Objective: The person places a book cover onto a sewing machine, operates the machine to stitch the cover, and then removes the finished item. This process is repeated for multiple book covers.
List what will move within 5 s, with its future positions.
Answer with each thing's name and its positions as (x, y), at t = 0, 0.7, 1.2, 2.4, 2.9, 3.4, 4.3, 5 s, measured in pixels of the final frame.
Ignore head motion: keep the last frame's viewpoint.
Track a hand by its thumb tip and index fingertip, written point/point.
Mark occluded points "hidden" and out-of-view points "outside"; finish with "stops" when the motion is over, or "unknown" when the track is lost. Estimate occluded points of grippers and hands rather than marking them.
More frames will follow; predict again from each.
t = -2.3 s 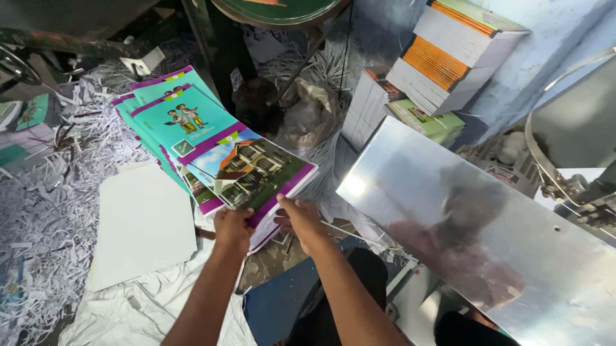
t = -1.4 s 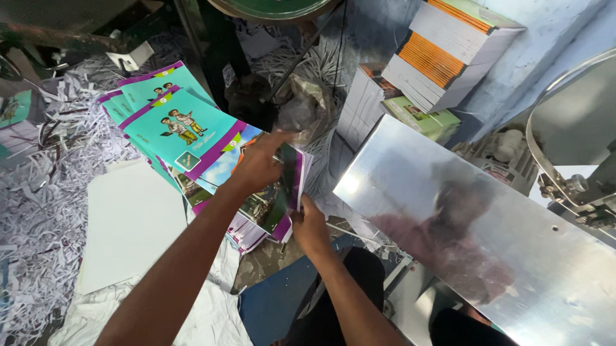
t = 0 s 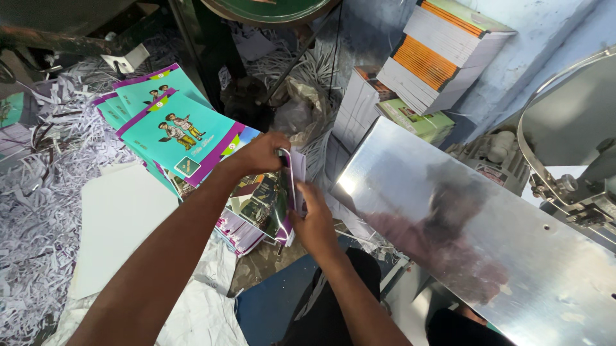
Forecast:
teal, blue and purple book cover with pages: (219, 156) (237, 149) (292, 161) (342, 186) (340, 185) (336, 176) (303, 160) (281, 164)
left hand: (286, 170)/(284, 158) (307, 145)/(307, 139) (359, 162)/(358, 149) (271, 115)/(251, 124) (240, 116)/(235, 130) (203, 138)/(212, 138) (159, 85)/(153, 64) (147, 72)/(139, 55)
right hand: (289, 211)/(297, 180) (308, 210)/(304, 214) (375, 222)/(367, 223) (457, 254)/(451, 260) (459, 253)/(453, 260) (459, 243)/(455, 248) (502, 229)/(483, 243) (481, 248)/(455, 242)

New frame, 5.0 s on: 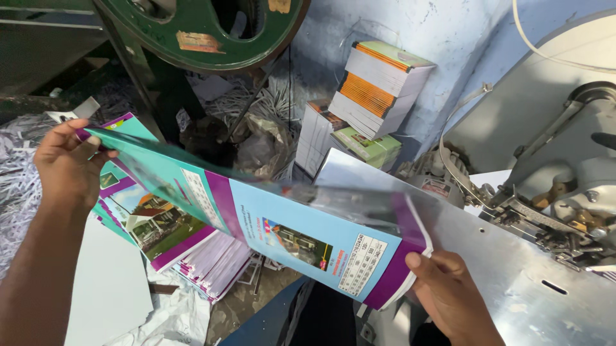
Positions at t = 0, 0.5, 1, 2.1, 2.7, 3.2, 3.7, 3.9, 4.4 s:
teal, blue and purple book cover with pages: (231, 207) (260, 175) (270, 167) (325, 191) (363, 214) (385, 225) (395, 229) (397, 230) (401, 231)
left hand: (95, 138)/(86, 124) (121, 105)/(110, 91) (150, 90)/(140, 75) (232, 103)/(235, 90) (273, 127)/(283, 118) (293, 136)/(303, 127) (301, 140)/(311, 130) stops
right hand: (416, 255)/(397, 253) (434, 220)/(418, 206) (421, 230)/(409, 214) (466, 234)/(466, 253) (514, 254)/(523, 283) (547, 270)/(563, 296) (562, 282)/(584, 267) (562, 283)/(585, 263) (566, 280)/(590, 260)

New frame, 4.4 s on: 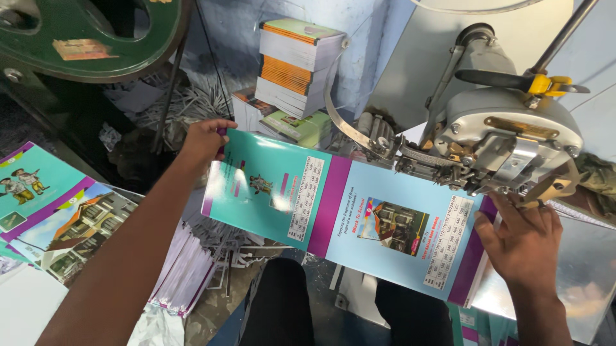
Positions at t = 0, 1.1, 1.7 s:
teal, blue and purple book cover with pages: (333, 208) (358, 216) (375, 221)
left hand: (226, 139)/(235, 127) (248, 147)/(251, 133) (261, 151)/(264, 134)
right hand: (478, 220)/(494, 196) (485, 222)/(504, 199) (505, 225)/(528, 213)

